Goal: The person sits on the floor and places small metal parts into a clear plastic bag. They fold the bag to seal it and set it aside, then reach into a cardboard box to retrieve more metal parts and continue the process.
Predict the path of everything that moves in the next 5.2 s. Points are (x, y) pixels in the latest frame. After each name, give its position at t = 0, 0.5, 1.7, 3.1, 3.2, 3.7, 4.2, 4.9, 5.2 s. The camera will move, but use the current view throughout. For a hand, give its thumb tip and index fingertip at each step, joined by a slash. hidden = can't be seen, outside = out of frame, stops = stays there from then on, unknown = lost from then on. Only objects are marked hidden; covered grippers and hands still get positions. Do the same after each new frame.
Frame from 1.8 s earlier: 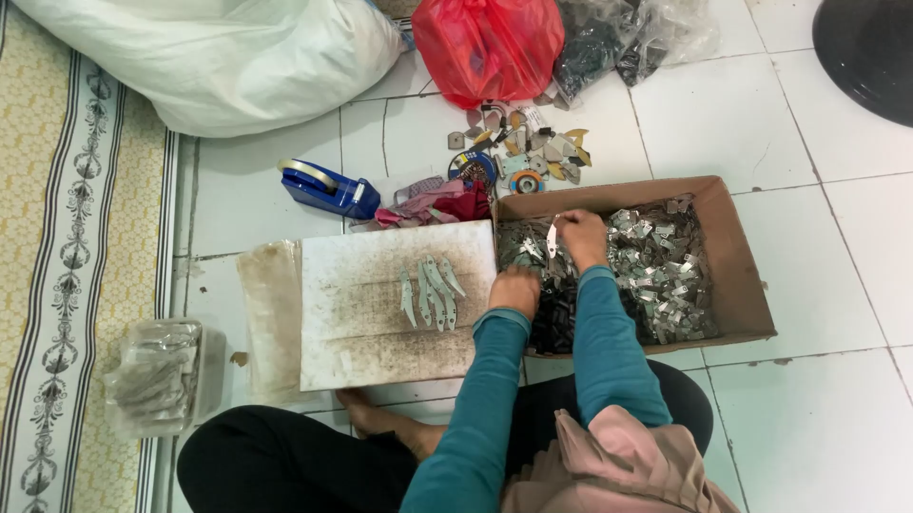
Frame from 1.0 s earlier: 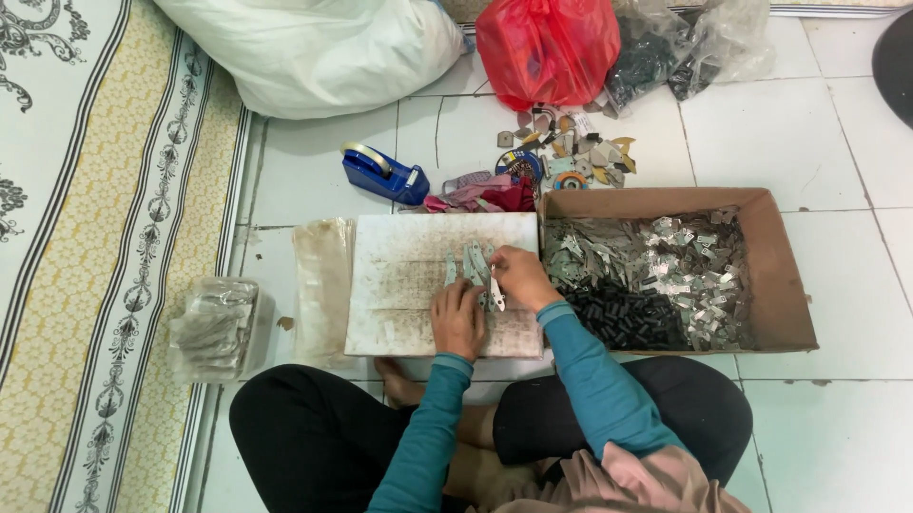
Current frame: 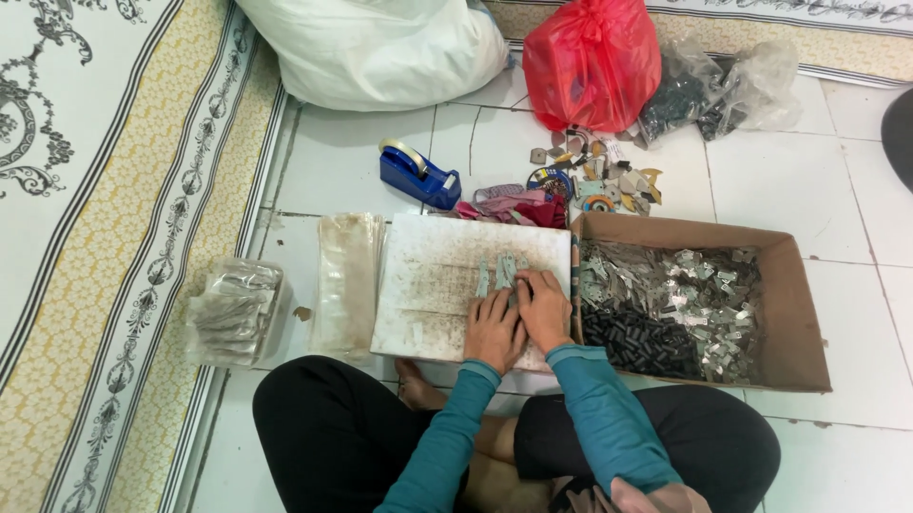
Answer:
clear plastic bag: hidden hidden (336, 250) (416, 260) (417, 260) (408, 265) (415, 264) (400, 272) (400, 280)
left hand: (524, 319)/(519, 307) (416, 282)/(420, 269) (311, 284)/(321, 295) (448, 337)/(449, 316) (448, 330)/(449, 320) (443, 321)/(450, 315) (441, 316)/(443, 314) (422, 303)/(421, 300) (424, 303)/(424, 301)
right hand: (522, 280)/(519, 276) (505, 279)/(505, 274) (357, 300)/(349, 289) (457, 324)/(450, 317) (457, 323)/(451, 315) (470, 317)/(480, 290) (461, 324)/(473, 291) (465, 282)/(485, 275) (471, 278)/(485, 274)

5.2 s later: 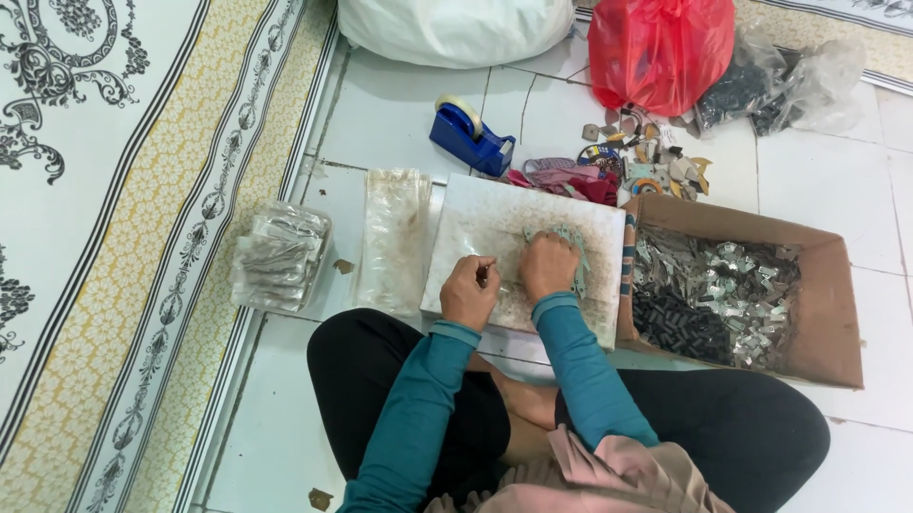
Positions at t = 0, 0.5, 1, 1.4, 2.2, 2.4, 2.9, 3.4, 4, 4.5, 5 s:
clear plastic bag: (468, 242) (462, 257) (464, 260) (457, 267) (465, 260) (464, 261) (465, 262) (464, 264) (471, 256) (475, 260) (472, 264)
flat metal blade: (531, 239) (540, 269) (516, 260) (496, 266) (455, 276) (454, 277) (454, 277) (451, 278) hidden hidden hidden
flat metal blade: hidden hidden hidden hidden (565, 255) (570, 266) (541, 263) (515, 265) hidden hidden hidden
left hand: (491, 269)/(491, 266) (494, 269)/(495, 265) (497, 269)/(501, 263) (499, 269)/(503, 263) (505, 274)/(508, 270) (504, 275)/(508, 269) (506, 274)/(509, 269) (508, 273)/(512, 267) (473, 255)/(478, 249) (511, 277)/(514, 273) (511, 276)/(515, 272)
right hand: (528, 249)/(542, 247) (553, 261)/(554, 249) (515, 272)/(532, 245) (512, 266)/(532, 222) (563, 263)/(566, 261) (577, 263)/(577, 262) (541, 274)/(543, 270) (517, 267)/(519, 265) (524, 235)/(519, 223) (574, 275)/(589, 272) (573, 282)/(583, 275)

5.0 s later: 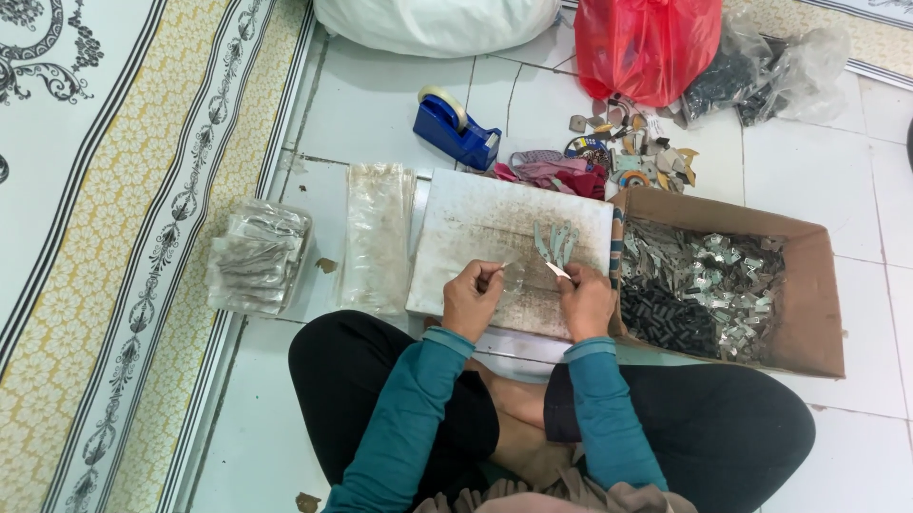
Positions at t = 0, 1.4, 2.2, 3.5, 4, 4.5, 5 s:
clear plastic bag: (456, 264) (447, 267) (449, 267) (584, 220) (562, 232) (546, 246) (545, 252)
flat metal blade: (558, 271) (507, 270) hidden hidden hidden hidden hidden
flat metal blade: hidden hidden hidden hidden (579, 242) (574, 240) (593, 221)
left hand: (496, 276)/(500, 271) (492, 273)/(495, 267) (480, 270)/(484, 265) (549, 207)/(557, 193) (526, 219)/(524, 222) (527, 229)/(521, 234) (532, 231)/(527, 235)
right hand: (559, 278)/(569, 271) (505, 275)/(504, 250) (513, 290)/(497, 239) (561, 246)/(585, 242) (578, 251)/(588, 242) (577, 252)/(583, 240) (582, 233)/(587, 222)

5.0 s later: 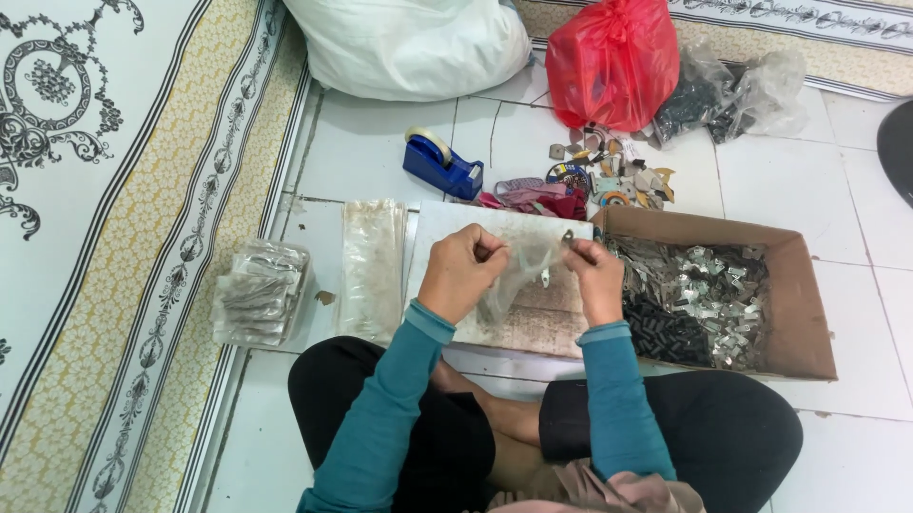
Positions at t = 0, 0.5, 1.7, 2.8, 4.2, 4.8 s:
clear plastic bag: (516, 271) (518, 274) (533, 247) (522, 255) (508, 253) (505, 259)
flat metal blade: (568, 241) (572, 265) hidden hidden hidden hidden
left hand: (502, 252)/(499, 256) (516, 253)/(510, 256) (505, 223)/(504, 224) (495, 239)/(496, 241) (490, 224)/(488, 224) (481, 226)/(477, 195)
right hand: (559, 253)/(563, 242) (552, 271)/(554, 258) (541, 264)/(547, 262) (519, 262)/(524, 258) (526, 224)/(506, 225) (533, 219)/(506, 212)

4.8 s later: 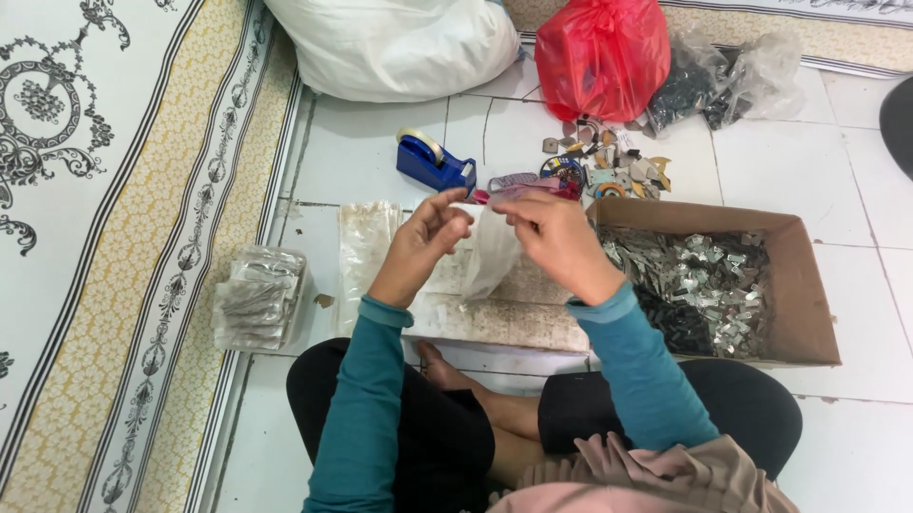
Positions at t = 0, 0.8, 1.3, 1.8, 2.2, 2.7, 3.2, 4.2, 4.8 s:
clear plastic bag: (489, 252) (527, 302) (514, 317) (505, 300) (503, 305) (501, 308) (507, 320) (501, 326) (503, 330)
left hand: (463, 221)/(460, 191) (475, 271)/(479, 273) (472, 274)/(467, 268) (496, 288)/(492, 266) (486, 284)/(483, 277) (495, 285)/(486, 275) (496, 281)/(497, 292) (506, 306)/(499, 275) (511, 317)/(499, 283)
right hand: (516, 212)/(489, 206) (584, 325)/(568, 339) (589, 323)/(579, 325) (534, 286)/(536, 246) (527, 296)/(522, 273) (522, 296)/(516, 261) (522, 281)/(518, 287) (515, 293)/(513, 285) (512, 292)/(511, 287)

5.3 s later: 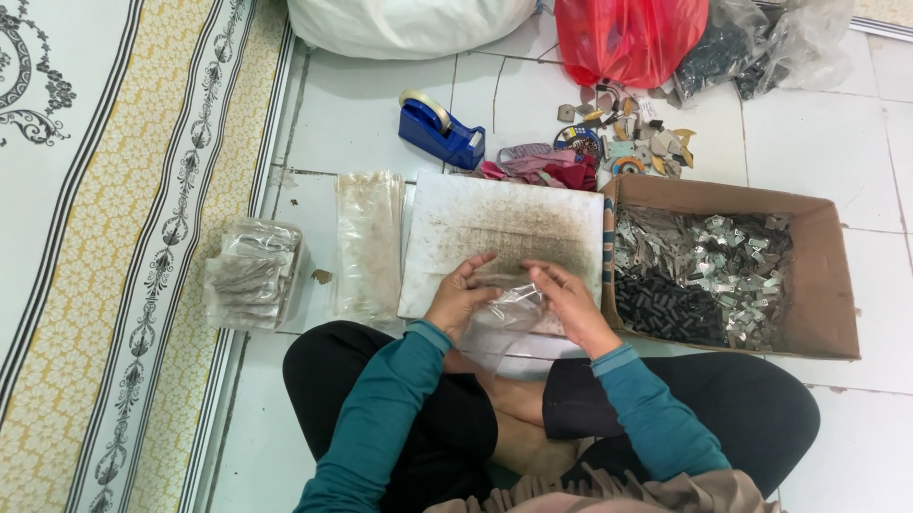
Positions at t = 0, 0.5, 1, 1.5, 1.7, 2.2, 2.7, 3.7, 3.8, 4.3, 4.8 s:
clear plastic bag: (506, 315) (512, 297) (513, 285) (510, 287) (511, 293) (509, 289) (511, 289) (503, 294) (502, 293) (504, 277) (497, 282)
left hand: (509, 293)/(498, 253) (505, 283)/(496, 251) (511, 251)/(497, 226) (494, 257)/(481, 230) (487, 248)/(482, 232) (472, 231)/(482, 215) (488, 271)/(480, 236) (480, 275)/(465, 273) (479, 271)/(467, 273) (474, 263)/(469, 256) (472, 264)/(462, 239)
right hand: (529, 267)/(523, 261) (536, 260)/(538, 281) (520, 257)/(526, 239) (508, 286)/(527, 240) (508, 292)/(533, 241) (531, 276)/(526, 261) (526, 296)/(508, 292) (523, 285)/(534, 281) (522, 285)/(530, 284) (530, 272)/(533, 261) (519, 247)/(507, 215)

